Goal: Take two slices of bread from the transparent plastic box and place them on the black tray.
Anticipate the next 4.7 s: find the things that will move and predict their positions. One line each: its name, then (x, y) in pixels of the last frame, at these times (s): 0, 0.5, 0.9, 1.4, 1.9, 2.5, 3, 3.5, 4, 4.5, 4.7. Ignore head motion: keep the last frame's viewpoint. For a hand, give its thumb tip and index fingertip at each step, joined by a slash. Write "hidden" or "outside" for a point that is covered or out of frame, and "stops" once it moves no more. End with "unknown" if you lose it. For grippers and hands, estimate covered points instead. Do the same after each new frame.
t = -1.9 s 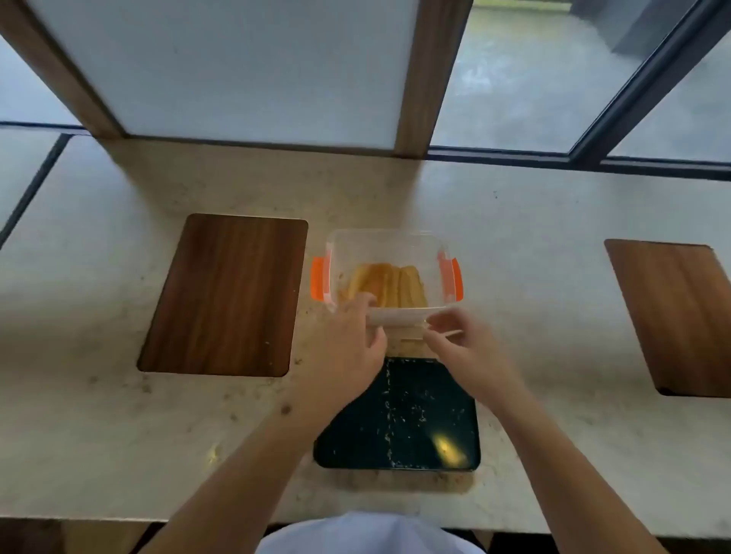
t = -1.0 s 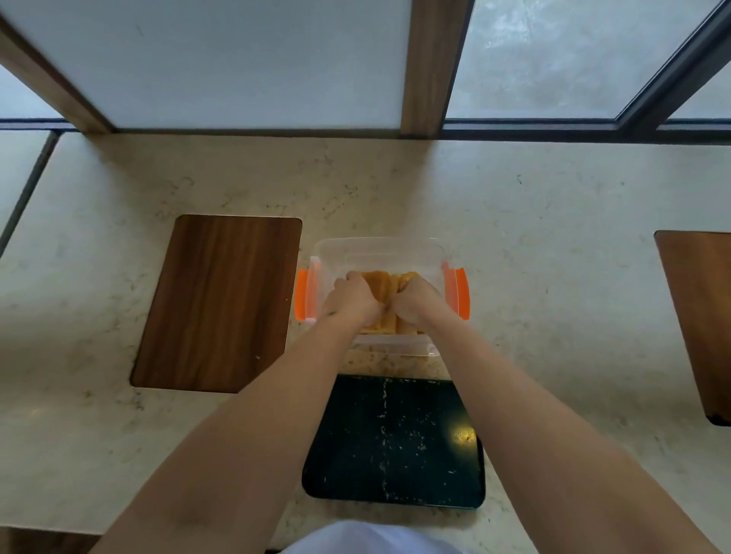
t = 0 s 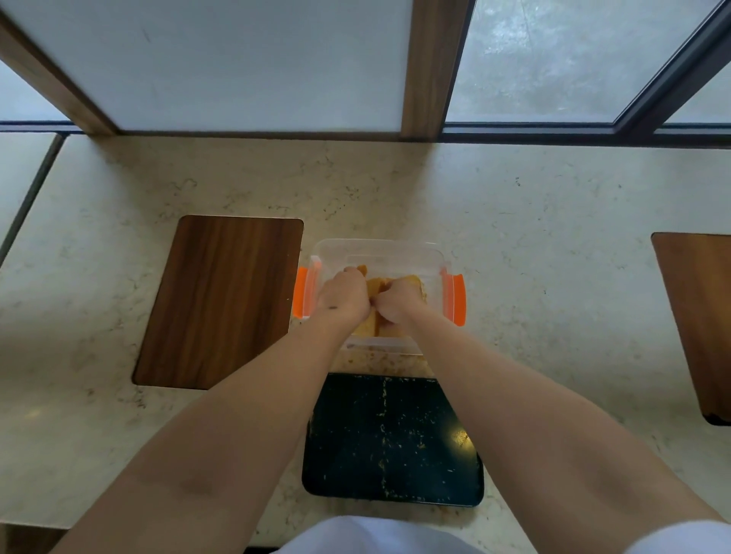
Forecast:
pale bread slice: (389, 302) (391, 291) (392, 389) (362, 409) (336, 420) (337, 413) (340, 404) stops
browned bread heel slice: (362, 299) (354, 282) (278, 401) (276, 454) (269, 437) (277, 440) (288, 434) (350, 440) (348, 448) (346, 473) (350, 425)
left hand: (354, 294)/(350, 283) (347, 281)/(345, 259) (281, 410)/(261, 380) (275, 461)/(253, 436) (266, 445)/(245, 420) (273, 447)/(250, 419) (283, 439)/(266, 410) (342, 462)/(346, 427) (317, 451)/(316, 437) (344, 438)/(356, 432) (320, 396)/(314, 386)
right hand: (375, 300)/(374, 305) (403, 284)/(405, 272) (409, 398)/(401, 365) (365, 428)/(372, 412) (333, 457)/(345, 467) (339, 438)/(340, 389) (337, 423)/(343, 377) (356, 418)/(355, 419) (366, 442)/(369, 428) (345, 460)/(341, 438) (358, 431)/(358, 411)

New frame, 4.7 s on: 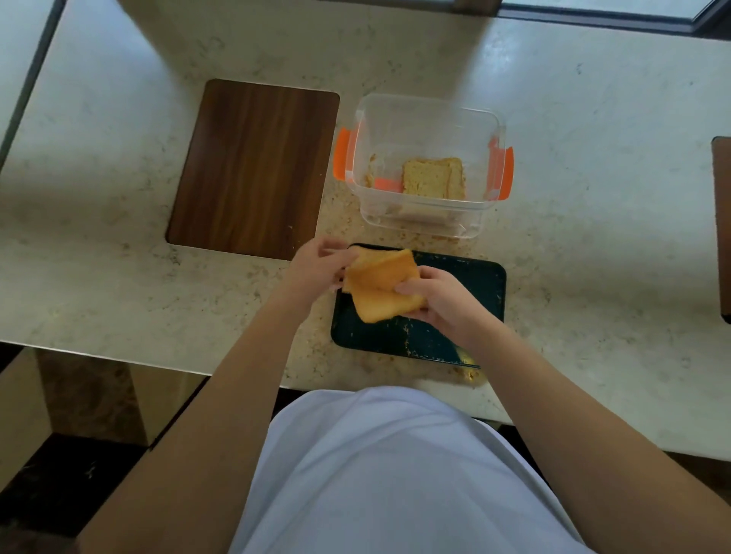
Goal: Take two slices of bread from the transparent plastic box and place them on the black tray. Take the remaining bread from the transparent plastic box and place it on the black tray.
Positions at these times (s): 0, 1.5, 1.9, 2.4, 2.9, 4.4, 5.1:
browned bread heel slice: (383, 286) (371, 323) stops
pale bread slice: (447, 179) (447, 179) (447, 179) hidden hidden (474, 171) (459, 303)
pale bread slice: (426, 180) (426, 180) (426, 180) (426, 180) (424, 187) (448, 178) (429, 304)
left hand: (358, 252)/(350, 248) (336, 324)/(346, 302) (377, 271)/(377, 249) (421, 138)/(409, 145) (430, 154)/(417, 168) (481, 192)/(442, 175) (451, 304)/(434, 308)
right hand: (392, 287)/(392, 274) (395, 331)/(398, 316) (397, 288)/(399, 285) (440, 142)/(439, 143) (430, 159)/(462, 160) (477, 137)/(475, 141) (467, 313)/(462, 307)

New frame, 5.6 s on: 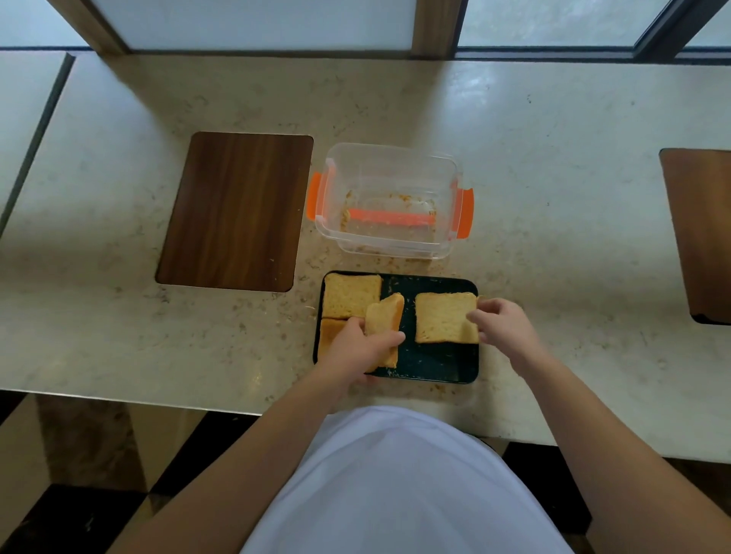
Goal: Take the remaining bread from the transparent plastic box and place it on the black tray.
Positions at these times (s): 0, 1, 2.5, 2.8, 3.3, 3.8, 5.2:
pale bread slice: (447, 318) (444, 302) stops
pale bread slice: (384, 329) (391, 319) (443, 354) stops
left hand: (402, 331)/(371, 320) (409, 323)/(379, 308) (415, 348)/(412, 340) (428, 359)/(413, 363) (405, 261)/(395, 250) (365, 275)/(360, 269) (315, 331)/(311, 344)
right hand: (468, 316)/(477, 305) (451, 324)/(453, 284) (474, 356)/(471, 350) (466, 360)/(466, 366) (440, 289)/(447, 281) (392, 281)/(400, 277) (374, 342)/(382, 333)

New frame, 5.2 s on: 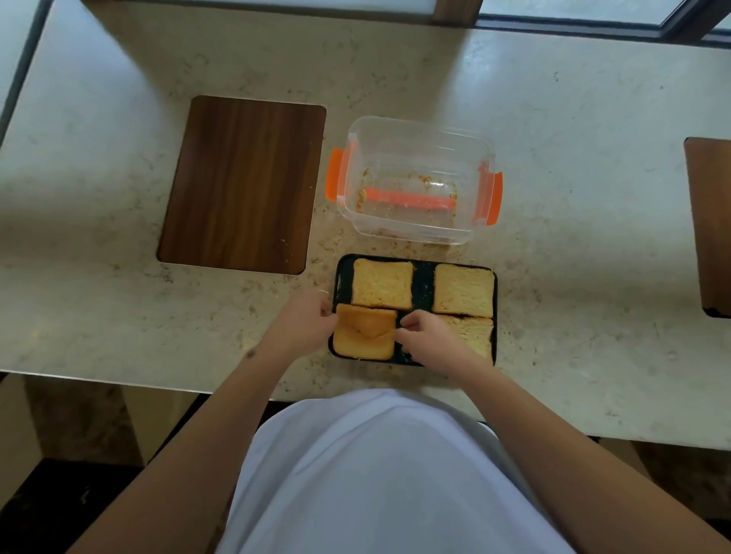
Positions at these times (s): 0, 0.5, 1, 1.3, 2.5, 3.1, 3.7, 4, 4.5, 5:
browned bread heel slice: (365, 332) (366, 333) (381, 334) (374, 334) stops
pale bread slice: (464, 290) (464, 290) (464, 290) (464, 290) (464, 290) (465, 290) (447, 291) stops
left hand: (333, 317)/(327, 331) (342, 330)/(338, 339) (355, 318)/(354, 331) (355, 290)/(361, 290) (351, 278)/(351, 272) (450, 288)/(441, 269) (432, 289)/(428, 277) (432, 299)/(418, 277) (445, 326)/(441, 315) (431, 324)/(428, 315)
right hand: (395, 330)/(400, 320) (390, 343)/(394, 336) (412, 333)/(416, 323) (408, 307)/(420, 286) (404, 304)/(413, 288) (477, 307)/(491, 287) (460, 304)/(471, 289) (470, 317)/(476, 301) (476, 337)/(486, 320) (467, 338)/(475, 321)

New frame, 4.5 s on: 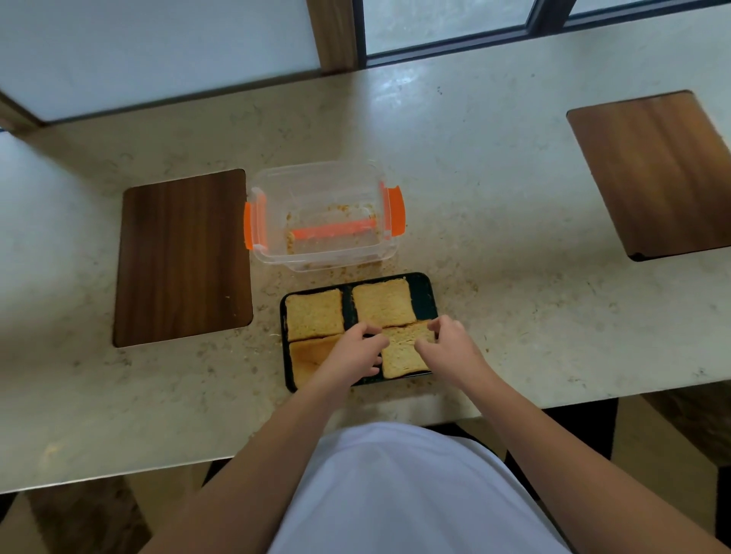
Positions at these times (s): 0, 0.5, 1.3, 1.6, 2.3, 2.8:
left hand: (385, 337)/(382, 328) (372, 339)/(372, 331) (368, 323)/(355, 311) (370, 324)/(349, 304) (385, 319)/(370, 307) (383, 331)/(367, 299)
right hand: (419, 339)/(429, 321) (408, 342)/(417, 324) (393, 326)/(411, 302) (390, 325)/(410, 297) (405, 324)/(418, 304) (399, 321)/(414, 289)

